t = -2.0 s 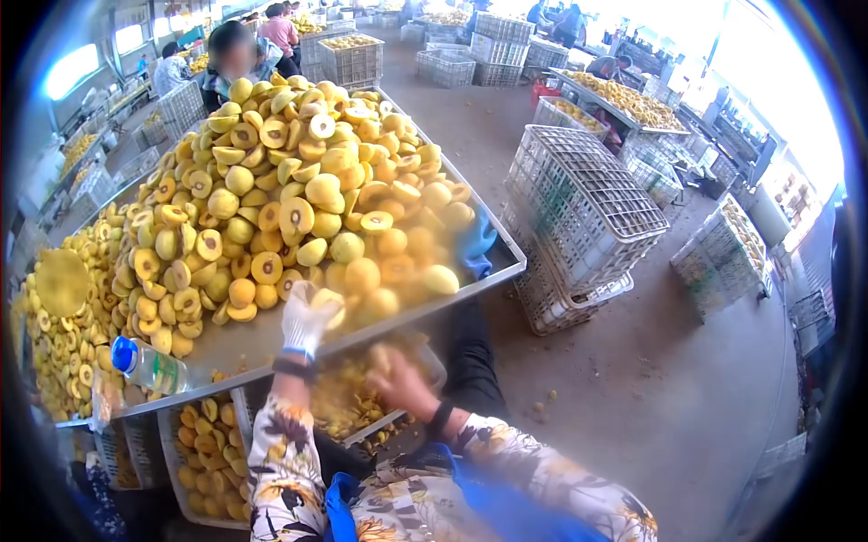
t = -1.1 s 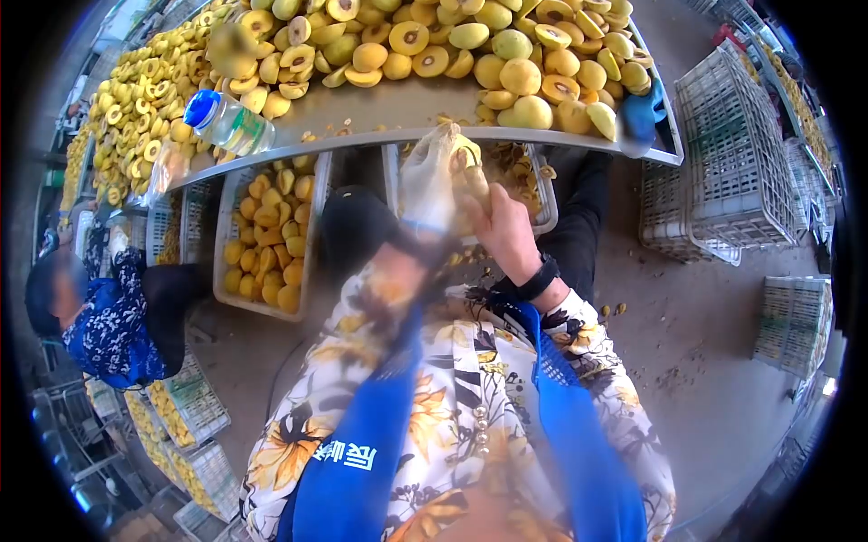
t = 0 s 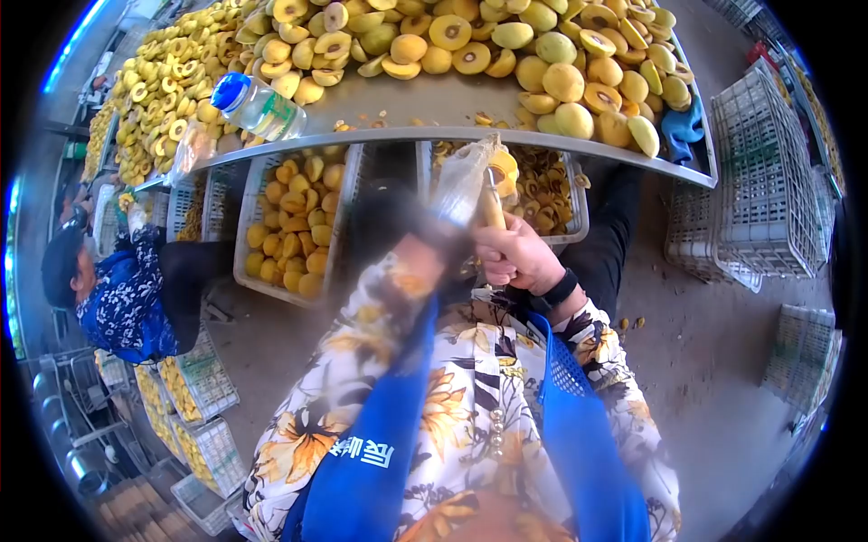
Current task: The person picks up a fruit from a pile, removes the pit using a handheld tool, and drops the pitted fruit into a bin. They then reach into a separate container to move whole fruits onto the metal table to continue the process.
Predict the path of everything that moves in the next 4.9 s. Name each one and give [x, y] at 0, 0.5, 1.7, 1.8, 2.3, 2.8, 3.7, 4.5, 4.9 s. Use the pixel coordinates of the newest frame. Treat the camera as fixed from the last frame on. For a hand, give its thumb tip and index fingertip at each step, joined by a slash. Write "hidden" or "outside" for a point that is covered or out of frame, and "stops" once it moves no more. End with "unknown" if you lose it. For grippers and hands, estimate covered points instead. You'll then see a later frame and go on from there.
wooden-handled pitting tool: [492, 203] [489, 212] [480, 186] [479, 191] [478, 192] [471, 207] [475, 209] [462, 216] [455, 205]
yellow peach half: [408, 49] [408, 49] [469, 157] [468, 164] [463, 168] [468, 181] [481, 179] [474, 192] [456, 173]
left hand: [490, 138]/[497, 151] [334, 113]/[306, 101] [435, 121]/[468, 137] [447, 125]/[474, 146] [451, 144]/[461, 137] [448, 154]/[463, 158] [467, 143]/[477, 153] [470, 150]/[481, 172] [428, 137]/[459, 153]
right hand: [479, 236]/[482, 233] [479, 231]/[487, 233] [485, 212]/[497, 202] [485, 220]/[497, 208] [473, 221]/[478, 225] [462, 235]/[460, 240] [467, 242]/[461, 243] [449, 254]/[445, 247] [446, 243]/[445, 233]

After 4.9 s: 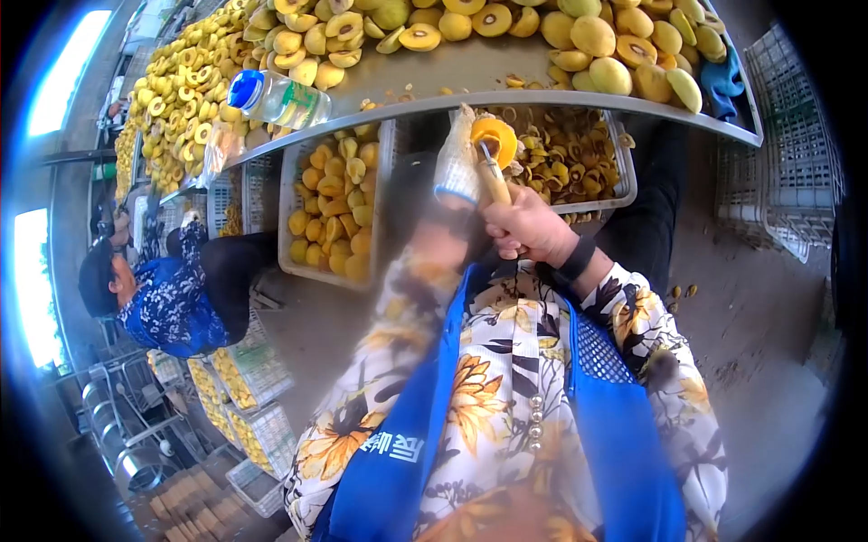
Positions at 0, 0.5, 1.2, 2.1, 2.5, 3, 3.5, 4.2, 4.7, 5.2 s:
wooden-handled pitting tool: [494, 176] [526, 164] [541, 149] [554, 182] [529, 85] [512, 139] [499, 160] [490, 165] [529, 182] [541, 135]
yellow peach half: [492, 141] [409, 137] [331, 199] hidden hidden hidden hidden hidden hidden hidden
yellow peach half: [419, 37] [419, 37] [419, 37] [453, 62] [479, 84] [475, 124] [492, 130] [501, 131] hidden hidden
yellow peach half: hidden [390, 40] [390, 40] [390, 40] [390, 40] [390, 40] [390, 40] [390, 40] [390, 40] [436, 36]
left hand: [457, 106]/[493, 119] [365, 127]/[400, 118] [297, 201]/[316, 186] [439, 37]/[433, 31] [478, 109]/[481, 87] [445, 102]/[462, 100] [476, 96]/[489, 100] [475, 104]/[490, 107] [340, 96]/[323, 93] [453, 46]/[443, 32]
right hand: [487, 217]/[486, 206] [523, 182]/[532, 181] [533, 184]/[541, 178] [544, 199]/[551, 198] [520, 104]/[511, 105] [501, 158]/[519, 148] [502, 188]/[512, 180] [482, 203]/[477, 196] [522, 205]/[528, 204] [525, 151]/[528, 135]

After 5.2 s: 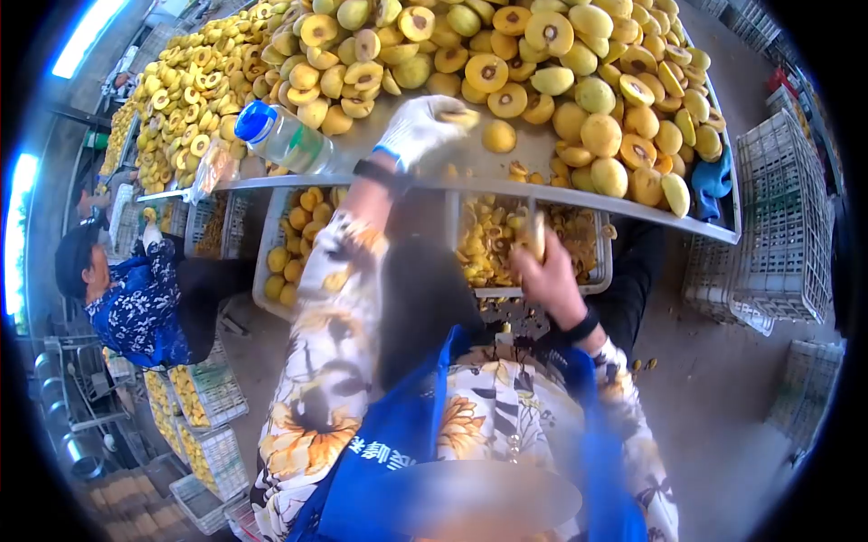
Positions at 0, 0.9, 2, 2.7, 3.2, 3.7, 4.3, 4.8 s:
wooden-handled pitting tool: [536, 233] [527, 227] [499, 262] [495, 274] [513, 256] [520, 277] [520, 232] [508, 267]
yellow peach half: [458, 119] [496, 238] [487, 239] [502, 245] [361, 224] hidden hidden hidden
yellow peach half: [499, 135] [499, 135] [499, 135] [499, 135] [499, 135] [499, 162] [499, 209] [497, 231]
left hand: [473, 135]/[464, 113] [477, 197]/[500, 212] [463, 193]/[496, 212] [496, 213]/[506, 218] [335, 200]/[363, 200] [512, 143]/[513, 133] [469, 170]/[508, 189] [505, 184]/[517, 223]
right hand: [519, 248]/[524, 231] [510, 248]/[519, 228] [497, 288]/[509, 279] [483, 304]/[481, 299] [499, 284]/[498, 282] [507, 295]/[513, 297] [517, 259]/[530, 252] [505, 291]/[514, 278]

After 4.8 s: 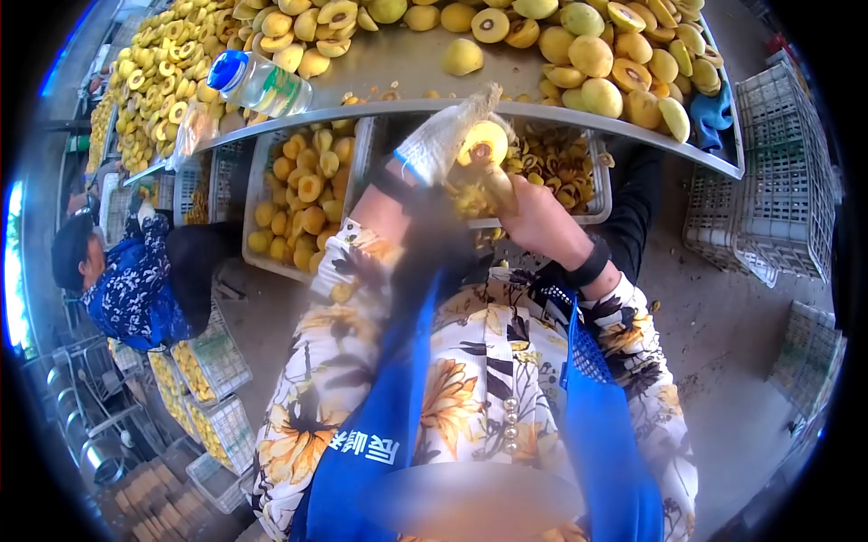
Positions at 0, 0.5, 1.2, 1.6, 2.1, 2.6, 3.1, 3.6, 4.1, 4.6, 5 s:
wooden-handled pitting tool: [498, 183] [483, 185] [493, 193] [540, 185] [524, 129] [498, 159] [497, 180] [489, 188] [482, 186] [499, 187] [540, 197]
yellow peach half: [462, 57] [462, 57] [462, 57] [475, 72] [493, 143] [486, 143] [482, 157] [492, 153] [488, 155] hidden hidden
yellow peach half: [490, 24] [490, 24] [490, 24] [490, 24] [490, 24] [490, 24] [490, 24] [490, 24] [490, 24] [490, 24] [512, 49]
left hand: [487, 92]/[505, 136] [478, 99]/[503, 127] [400, 58]/[385, 40] [490, 49]/[489, 48] [461, 111]/[495, 122] [451, 105]/[482, 116] [484, 123]/[492, 121] [485, 116]/[489, 126] [483, 112]/[491, 130] [313, 125]/[287, 123] [507, 37]/[503, 16]
right hand: [496, 209]/[506, 195] [472, 224]/[469, 220] [489, 212]/[491, 192] [524, 204]/[537, 187] [497, 146]/[510, 136] [496, 187]/[512, 181] [496, 204]/[501, 196] [473, 209]/[474, 210] [471, 218]/[467, 210] [488, 213]/[493, 212] [527, 217]/[529, 218]

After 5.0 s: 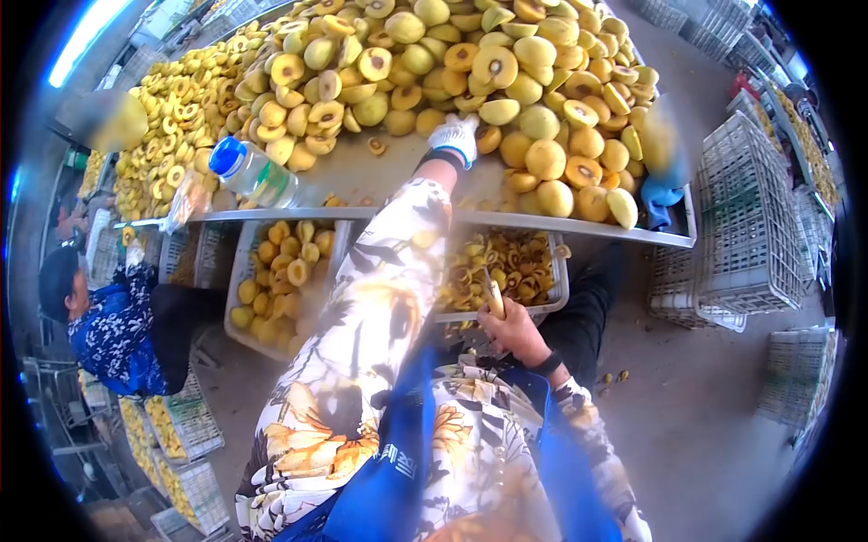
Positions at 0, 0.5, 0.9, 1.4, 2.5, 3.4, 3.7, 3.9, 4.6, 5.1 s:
wooden-handled pitting tool: [494, 297] [526, 218] [488, 255] [474, 283] [458, 300] [464, 289] [502, 307] [528, 280] [487, 264] [480, 277]
yellow peach half: [474, 164] [504, 231] [456, 254] [468, 257] [469, 265] hidden hidden hidden hidden hidden
yellow peach half: [488, 138] [488, 138] [488, 138] [488, 138] [488, 138] [488, 138] [489, 148] [489, 156] [451, 253] [474, 255]
left hand: [473, 143]/[470, 122] [498, 261]/[519, 241] [439, 238]/[456, 236] [451, 250]/[465, 238] [456, 234]/[466, 243] [381, 172]/[369, 156] [495, 145]/[492, 126] [494, 165]/[494, 147] [435, 235]/[445, 230] [456, 245]/[465, 233]
right hand: [482, 315]/[484, 315] [526, 229]/[493, 244] [476, 273]/[488, 261] [466, 308]/[481, 301] [444, 329]/[442, 323] [459, 309]/[467, 300] [491, 324]/[498, 319] [512, 290]/[514, 283] [473, 282]/[489, 265] [473, 301]/[488, 295]

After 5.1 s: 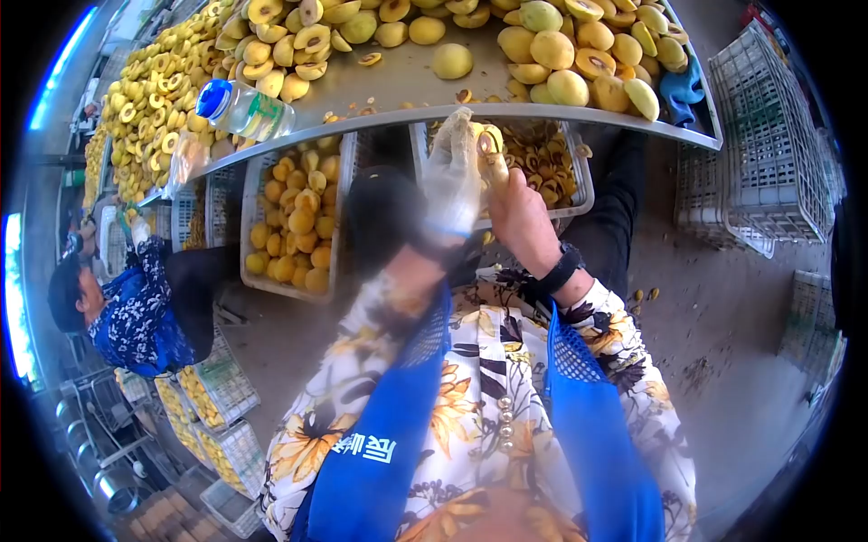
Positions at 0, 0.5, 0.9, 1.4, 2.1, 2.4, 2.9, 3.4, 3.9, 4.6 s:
wooden-handled pitting tool: [495, 167] [483, 183] [469, 193] [464, 179] [529, 186] [493, 141] [489, 161] [482, 170] [474, 182] [485, 191]
yellow peach half: [486, 141] [483, 148] [471, 159] [310, 168] hidden hidden hidden hidden hidden hidden
yellow peach half: [452, 61] [452, 61] [452, 61] [452, 61] [474, 55] [454, 117] [479, 137] [466, 137] [478, 146] hidden
left hand: [463, 129]/[473, 119] [470, 129]/[480, 122] [461, 124]/[468, 135] [285, 153]/[312, 150] [490, 57]/[479, 44] [429, 91]/[454, 88] [458, 118]/[472, 111] [440, 104]/[464, 113] [457, 110]/[473, 120] [286, 150]/[273, 157]
right hand: [491, 195]/[506, 187] [477, 205]/[482, 194] [463, 228]/[458, 221] [455, 208]/[454, 207] [517, 200]/[523, 202] [487, 164]/[503, 157] [489, 191]/[500, 180] [473, 193]/[477, 191] [464, 213]/[458, 206] [476, 212]/[478, 211]

